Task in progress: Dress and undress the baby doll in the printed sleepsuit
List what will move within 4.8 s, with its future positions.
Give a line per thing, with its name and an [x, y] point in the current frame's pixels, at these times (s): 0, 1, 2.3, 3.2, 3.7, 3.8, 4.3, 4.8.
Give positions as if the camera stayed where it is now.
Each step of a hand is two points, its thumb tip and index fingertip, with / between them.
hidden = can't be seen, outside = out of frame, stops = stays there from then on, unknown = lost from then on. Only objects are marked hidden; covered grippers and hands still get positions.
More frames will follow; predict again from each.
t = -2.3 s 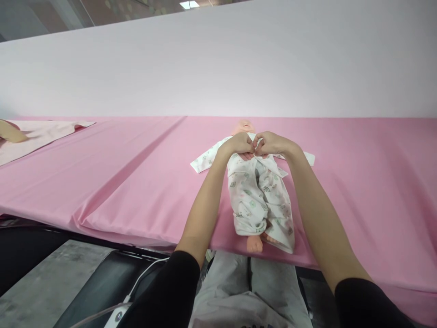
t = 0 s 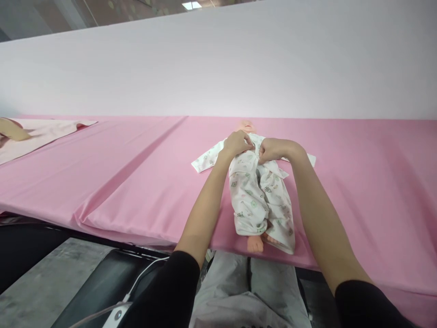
right hand: [263, 165]/[267, 161] [245, 178]/[240, 177] outside [253, 138]/[248, 134] [252, 137]/[250, 137] stops

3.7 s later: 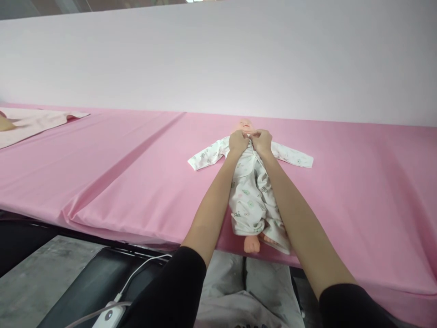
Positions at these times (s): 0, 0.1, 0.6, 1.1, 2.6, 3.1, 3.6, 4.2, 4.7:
left hand: [244, 137]/[247, 138] [244, 136]/[246, 138] [245, 135]/[246, 136] [245, 135]/[248, 135] [248, 136]/[251, 139] [250, 142]/[250, 143] [252, 139]/[252, 144] [256, 154]/[259, 139] [253, 154]/[259, 140]
right hand: [251, 136]/[249, 136] [251, 136]/[249, 136] [253, 136]/[250, 137] [253, 136]/[248, 136] [259, 139]/[253, 135] [256, 145]/[251, 139] [257, 141]/[255, 133] [259, 158]/[258, 155] [258, 158]/[258, 156]

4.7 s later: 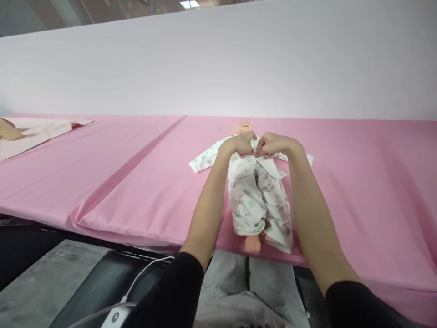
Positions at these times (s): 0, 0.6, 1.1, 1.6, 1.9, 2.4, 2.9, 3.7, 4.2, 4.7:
left hand: [253, 155]/[258, 140] [252, 155]/[258, 143] [252, 157]/[257, 144] [254, 153]/[260, 144] [257, 154]/[256, 144] [238, 137]/[235, 133] [239, 148]/[238, 140] [251, 167]/[244, 154] [251, 182]/[237, 164] [249, 179]/[232, 163]
right hand: [258, 159]/[257, 157] [257, 158]/[258, 157] [259, 158]/[262, 158] [255, 158]/[264, 156] [270, 143]/[274, 143] [279, 139]/[275, 137] [259, 147]/[255, 148] [261, 160]/[263, 161] [262, 179]/[271, 177] [264, 202]/[273, 185]

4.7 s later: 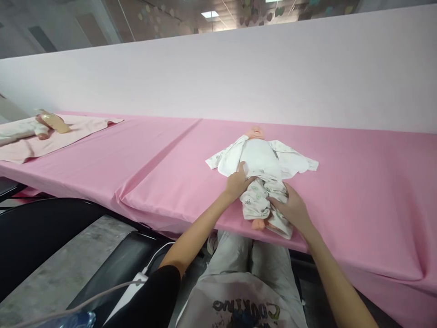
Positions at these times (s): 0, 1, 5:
white printed baby pants: [265, 202] [267, 210] [294, 271]
left hand: [257, 176]/[243, 162] [263, 225]/[253, 197] [220, 242]/[215, 227]
right hand: [269, 196]/[278, 183] [269, 226]/[287, 199] [354, 282]/[374, 280]

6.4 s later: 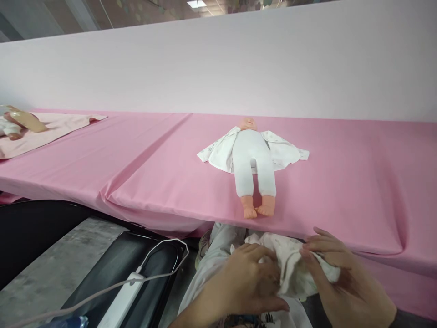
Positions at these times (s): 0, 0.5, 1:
white printed baby pants: [290, 261] [293, 268] [284, 269]
left hand: [291, 316]/[279, 286] [245, 241]/[251, 236] [234, 245]/[231, 253]
right hand: [303, 254]/[318, 271] [305, 262]/[328, 288] [310, 257]/[324, 271]

